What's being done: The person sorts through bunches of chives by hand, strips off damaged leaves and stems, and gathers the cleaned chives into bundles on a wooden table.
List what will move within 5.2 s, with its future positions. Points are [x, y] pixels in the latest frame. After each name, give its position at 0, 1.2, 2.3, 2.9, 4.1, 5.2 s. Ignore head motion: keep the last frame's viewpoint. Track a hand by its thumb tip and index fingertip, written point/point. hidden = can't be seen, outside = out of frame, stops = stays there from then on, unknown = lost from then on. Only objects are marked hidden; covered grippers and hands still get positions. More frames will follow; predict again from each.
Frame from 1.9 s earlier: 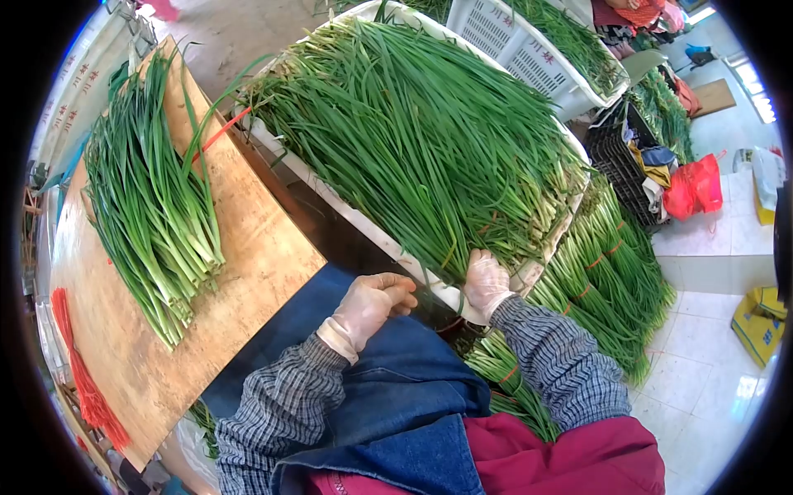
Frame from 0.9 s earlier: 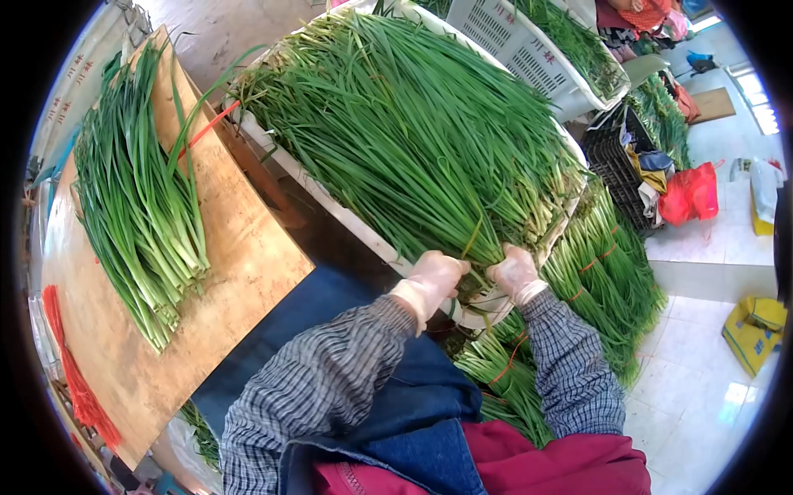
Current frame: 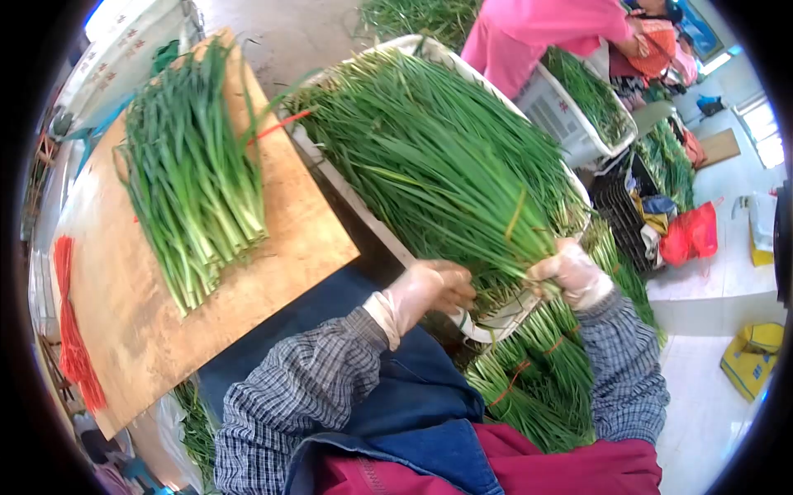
bunch of green chives: [458, 198] [130, 429] hidden hidden hidden [127, 341]
left hand: [467, 275]/[471, 278] [145, 445]/[149, 430] unknown
right hand: [535, 274]/[524, 260] outside unknown

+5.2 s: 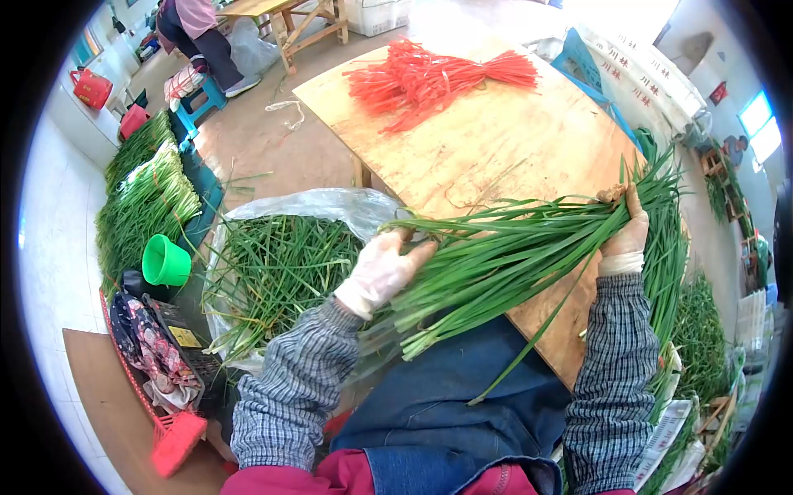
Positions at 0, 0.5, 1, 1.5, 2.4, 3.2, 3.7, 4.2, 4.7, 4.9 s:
bunch of green chives: [533, 245] [526, 246] [518, 252] [523, 249] [518, 241] [533, 219] [508, 253] [520, 240] [529, 195] [534, 187]
left hand: [428, 252]/[417, 233] [409, 213]/[416, 215] [402, 260]/[408, 230] [418, 267]/[411, 243] [442, 273]/[454, 240] [381, 239]/[388, 241] [239, 305]/[233, 307] [398, 230]/[401, 230] [421, 218]/[424, 224] [433, 215]/[437, 224]
right hand: [634, 184]/[623, 191] [645, 183]/[630, 188] [635, 184]/[625, 192] [636, 184]/[625, 195] [630, 182]/[623, 180] [612, 176]/[602, 178] [613, 180]/[606, 186] [630, 146]/[616, 154] [502, 203]/[496, 200] [463, 215]/[453, 209]

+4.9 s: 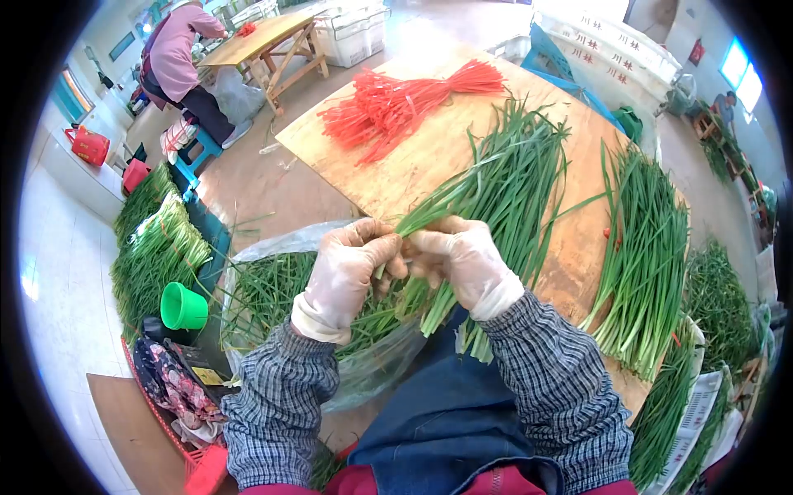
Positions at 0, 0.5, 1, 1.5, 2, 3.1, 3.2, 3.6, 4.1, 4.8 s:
bunch of green chives: [496, 192] [485, 221] [485, 221] [488, 226] [494, 236] [494, 236] [494, 236] [502, 225] [509, 234] [510, 236]
left hand: [392, 237]/[399, 245] [364, 270]/[373, 276] [375, 294]/[386, 288] [414, 314]/[420, 313] [298, 311]/[310, 322] [352, 309]/[350, 306] [395, 298]/[395, 294] [436, 299]/[433, 285] [486, 308]/[487, 314] [490, 322]/[485, 322]
right hand: [421, 233]/[415, 228] [653, 45]/[634, 28] [247, 180]/[238, 161] [434, 290]/[431, 297] [562, 263]/[543, 266] [512, 274]/[497, 276] [508, 276]/[493, 278] [488, 271]/[478, 274] [510, 292]/[501, 288] [506, 280]/[502, 275]

